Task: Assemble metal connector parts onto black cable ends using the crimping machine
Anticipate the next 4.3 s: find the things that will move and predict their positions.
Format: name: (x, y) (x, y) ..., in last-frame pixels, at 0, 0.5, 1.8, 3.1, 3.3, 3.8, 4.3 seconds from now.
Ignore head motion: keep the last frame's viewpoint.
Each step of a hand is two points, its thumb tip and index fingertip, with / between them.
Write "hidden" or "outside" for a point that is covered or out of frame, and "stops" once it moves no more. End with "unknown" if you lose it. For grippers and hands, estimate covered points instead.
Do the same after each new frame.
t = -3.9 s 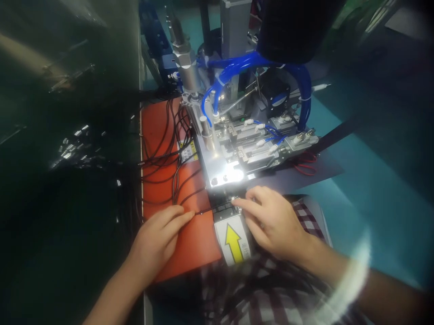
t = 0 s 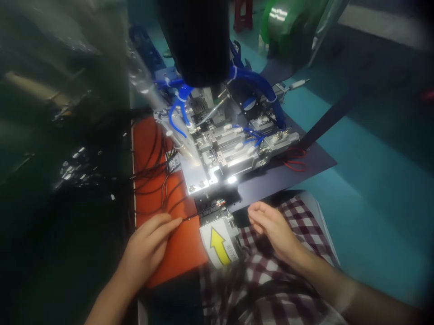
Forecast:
black cable with stripped wire end: (189, 218) (180, 198) (183, 201) hidden hidden hidden hidden
black cable with stripped wire end: hidden hidden (206, 320) (219, 301) (224, 281) (231, 283) (230, 276)
left hand: (163, 232)/(180, 223) (160, 209)/(176, 204) (169, 208)/(181, 203) outside (219, 295)/(231, 289) (228, 296)/(236, 287) (231, 285)/(234, 276)
right hand: (248, 210)/(252, 218) (259, 242)/(266, 252) outside/(211, 315) (225, 287)/(227, 298) (235, 278)/(226, 273) (239, 276)/(238, 285) (243, 272)/(234, 271)

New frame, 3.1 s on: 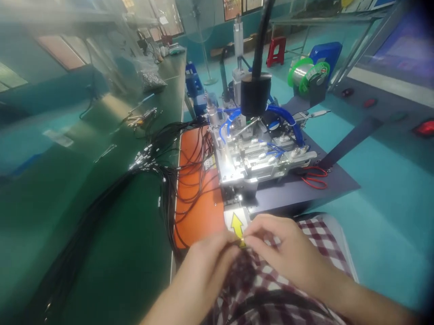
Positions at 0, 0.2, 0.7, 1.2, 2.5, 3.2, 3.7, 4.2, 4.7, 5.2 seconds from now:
black cable with stripped wire end: (241, 241) (243, 241) (248, 243) (248, 237) (245, 231) (242, 214) (240, 199) (236, 198) stops
left hand: (240, 258)/(245, 261) (239, 246)/(247, 248) (245, 250)/(251, 246) (248, 243)/(251, 240) (246, 239)/(247, 240) (242, 209)/(239, 217) (241, 197)/(240, 202) (234, 196)/(235, 201) (235, 196)/(235, 197) (236, 197)/(235, 197)
right hand: (245, 235)/(246, 243) (251, 242)/(244, 237) (254, 240)/(253, 245) (258, 236)/(252, 232) (250, 232)/(250, 233) (248, 215)/(250, 225) (244, 200)/(245, 205) (244, 201)/(236, 192) (245, 205)/(237, 195) (246, 206)/(238, 195)

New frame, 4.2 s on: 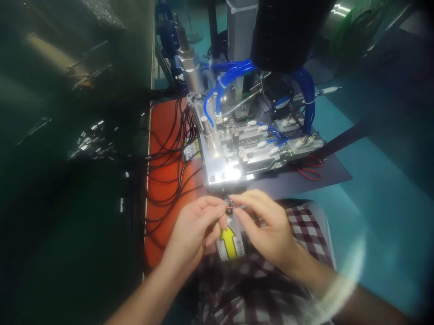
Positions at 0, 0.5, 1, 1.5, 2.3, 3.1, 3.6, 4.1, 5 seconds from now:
black cable with stripped wire end: (229, 208) (228, 208) (230, 210) (234, 215) (237, 218) (235, 219) (235, 221) stops
left hand: (226, 204)/(227, 210) (228, 206)/(226, 204) (229, 208)/(227, 204) (235, 214)/(231, 206) (239, 218)/(238, 216) (238, 216)/(231, 226) (237, 219)/(230, 227) (240, 223)/(234, 229) (238, 222)/(230, 224)
right hand: (240, 211)/(229, 201) (241, 216)/(231, 206) (242, 220)/(232, 206) (236, 217)/(235, 217) (241, 221)/(244, 230) (236, 219)/(242, 230) (238, 224)/(242, 237) (243, 224)/(243, 226) (237, 223)/(240, 229)

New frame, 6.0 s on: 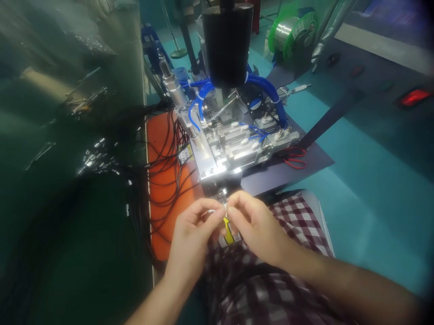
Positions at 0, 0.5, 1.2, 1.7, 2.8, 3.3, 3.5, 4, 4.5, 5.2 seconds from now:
black cable with stripped wire end: (225, 209) (226, 208) (226, 215) (218, 199) (219, 190) stops
left hand: (224, 207)/(220, 211) (227, 208)/(224, 209) (226, 216)/(227, 224) (216, 200)/(216, 210) (209, 197)/(215, 193) (208, 200)/(218, 195) stops
right hand: (228, 208)/(231, 216) (229, 211)/(231, 217) (231, 213)/(232, 221) (223, 198)/(223, 203) (228, 187)/(232, 193) (228, 191)/(231, 195) (228, 190)/(231, 194) (228, 191)/(231, 194) (229, 189)/(230, 193) (227, 187)/(230, 192)

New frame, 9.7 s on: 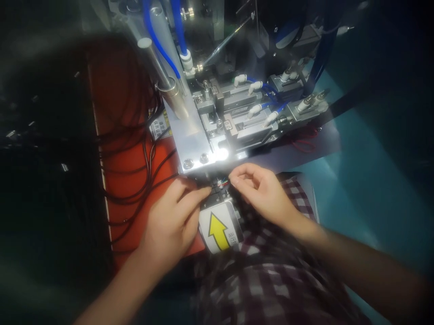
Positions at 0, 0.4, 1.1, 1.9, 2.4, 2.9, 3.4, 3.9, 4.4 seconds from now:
right hand: (229, 179)/(230, 183) (225, 181)/(225, 185) (226, 180)/(226, 185) (225, 180)/(227, 188) (224, 180)/(225, 185) (225, 179)/(226, 186) (224, 179)/(225, 184) (226, 179)/(226, 186) (221, 180)/(221, 185)

